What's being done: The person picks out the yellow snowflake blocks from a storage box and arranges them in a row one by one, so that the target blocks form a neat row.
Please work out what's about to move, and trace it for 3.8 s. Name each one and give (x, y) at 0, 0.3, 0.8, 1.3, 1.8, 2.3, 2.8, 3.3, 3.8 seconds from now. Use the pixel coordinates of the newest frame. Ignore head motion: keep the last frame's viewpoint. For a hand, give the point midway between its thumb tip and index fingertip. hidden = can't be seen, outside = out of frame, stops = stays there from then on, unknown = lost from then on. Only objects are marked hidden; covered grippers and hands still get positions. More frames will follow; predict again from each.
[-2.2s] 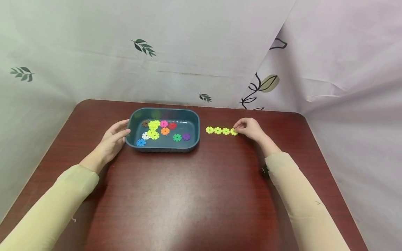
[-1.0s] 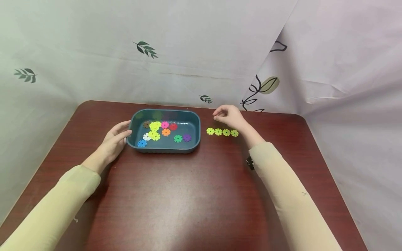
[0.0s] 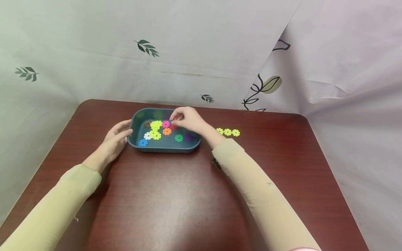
yellow snowflake block: (154, 134) (154, 134) (154, 134) (154, 134) (154, 133) (154, 135) (154, 132) (157, 125) (177, 115)
right hand: (167, 122) (159, 126) (152, 130) (148, 131) (148, 133) (148, 134) (148, 133) (150, 127) (171, 115)

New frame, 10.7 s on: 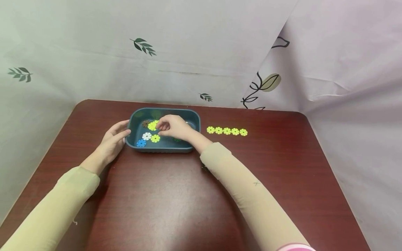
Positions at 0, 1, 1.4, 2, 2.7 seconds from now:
yellow snowflake block: (155, 139) (155, 138) (155, 138) (156, 140) (172, 128)
right hand: (152, 132) (148, 138) (149, 139) (150, 138) (167, 125)

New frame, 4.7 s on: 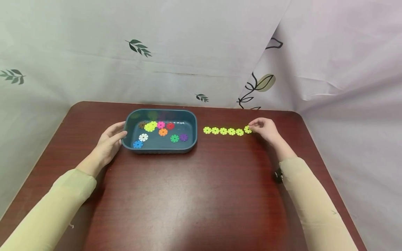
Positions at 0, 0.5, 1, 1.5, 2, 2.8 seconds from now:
right hand: (248, 126) (248, 130) (248, 130) (247, 129) (235, 120) (199, 107)

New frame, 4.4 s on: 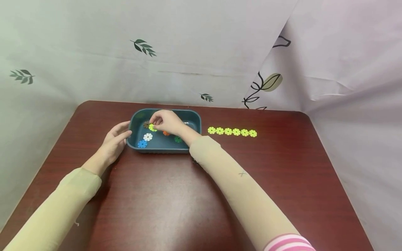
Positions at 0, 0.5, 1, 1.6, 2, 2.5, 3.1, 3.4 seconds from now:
yellow snowflake block: (153, 128) (153, 127) (152, 129) (150, 129) (151, 126) (158, 120) (184, 111) (197, 110)
right hand: (147, 125) (144, 126) (146, 128) (144, 130) (145, 123) (153, 117) (180, 107) (194, 105)

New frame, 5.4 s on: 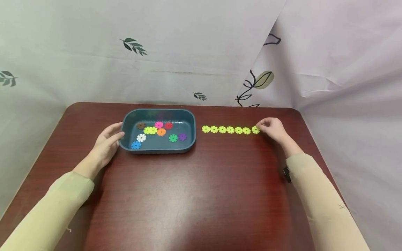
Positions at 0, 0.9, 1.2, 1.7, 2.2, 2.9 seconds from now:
right hand: (256, 126) (254, 127) (254, 127) (251, 122) (230, 116) (196, 112)

